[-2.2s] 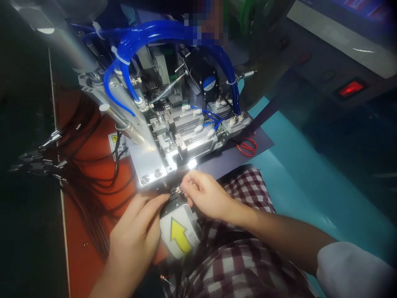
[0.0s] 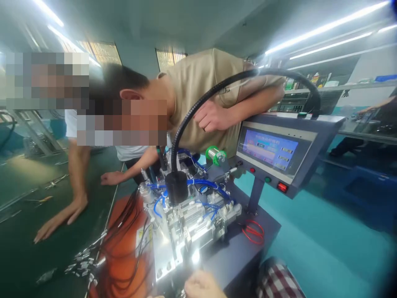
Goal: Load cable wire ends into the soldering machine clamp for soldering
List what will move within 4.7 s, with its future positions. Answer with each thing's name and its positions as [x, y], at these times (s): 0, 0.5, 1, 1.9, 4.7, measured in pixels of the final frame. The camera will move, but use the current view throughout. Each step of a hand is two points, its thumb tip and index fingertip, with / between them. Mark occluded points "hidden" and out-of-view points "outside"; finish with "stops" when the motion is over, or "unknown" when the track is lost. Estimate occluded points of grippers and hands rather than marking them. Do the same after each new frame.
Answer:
right hand: [179, 287]/[189, 294] [181, 284]/[190, 294] [192, 280]/[199, 297] [196, 288]/outside [214, 293]/outside

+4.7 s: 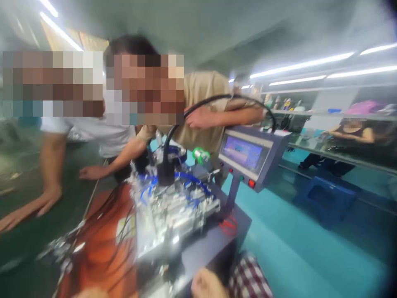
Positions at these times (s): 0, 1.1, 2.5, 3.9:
black cable with stripped wire ends: hidden outside [128, 292] [128, 269]
left hand: [134, 266]/[139, 255] outside outside outside/[122, 273]
right hand: [191, 268]/[196, 280] [203, 293]/outside outside outside

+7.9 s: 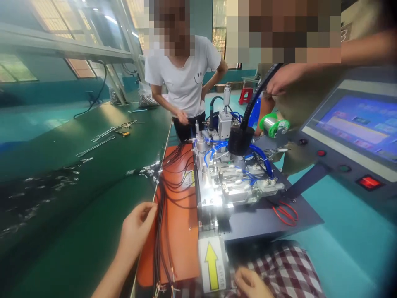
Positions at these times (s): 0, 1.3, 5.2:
black cable with stripped wire ends: hidden [172, 251] [201, 249]
left hand: [160, 206]/[157, 208] [167, 220]/[161, 210] [196, 257]/[206, 254]
right hand: [230, 274]/[239, 288] [184, 275]/[195, 270] [214, 249]/[211, 258]

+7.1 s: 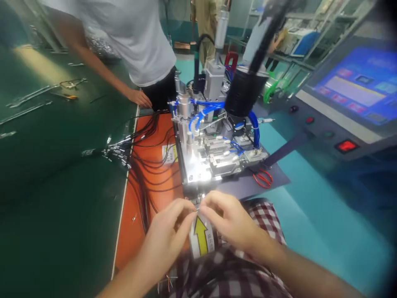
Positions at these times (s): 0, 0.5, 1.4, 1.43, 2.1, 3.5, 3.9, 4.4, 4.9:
black cable with stripped wire ends: [195, 210] [204, 200] [187, 199] [186, 199] [188, 200] [197, 203] stops
left hand: [193, 211]/[196, 217] [205, 203]/[203, 206] [187, 195]/[182, 193] [186, 194]/[181, 193] [188, 196]/[183, 197] [198, 201]/[194, 209] [200, 203]/[195, 208] [202, 205]/[197, 212] [201, 202]/[196, 212]
right hand: [201, 207]/[202, 215] [212, 201]/[211, 203] [207, 197]/[201, 197] [206, 197]/[200, 196] [202, 201]/[191, 203] [201, 202]/[202, 205] [201, 203]/[204, 207] [202, 202]/[204, 207] [199, 204]/[203, 207]

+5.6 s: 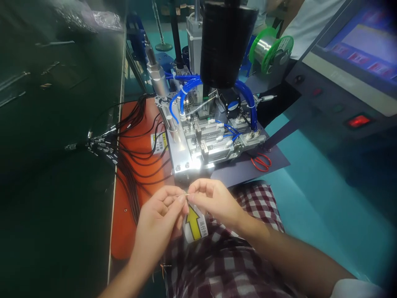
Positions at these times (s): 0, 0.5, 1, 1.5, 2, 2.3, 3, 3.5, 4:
black cable with stripped wire ends: [185, 195] [189, 193] [192, 190] [191, 190] [190, 189] [189, 190] [191, 191] stops
left hand: [189, 194]/[184, 201] [193, 191]/[188, 198] [196, 187]/[191, 196] [195, 190]/[189, 195] [193, 190]/[188, 195] [190, 190]/[187, 199] [193, 189]/[188, 198] [195, 192]/[190, 200] [197, 192]/[191, 195]
right hand: [181, 200]/[191, 198] [189, 195]/[194, 196] [192, 190]/[196, 190] [199, 189]/[199, 194] [192, 191]/[195, 192] [190, 190]/[195, 195] [196, 183]/[197, 190] [197, 182]/[199, 193] [196, 189]/[201, 194]

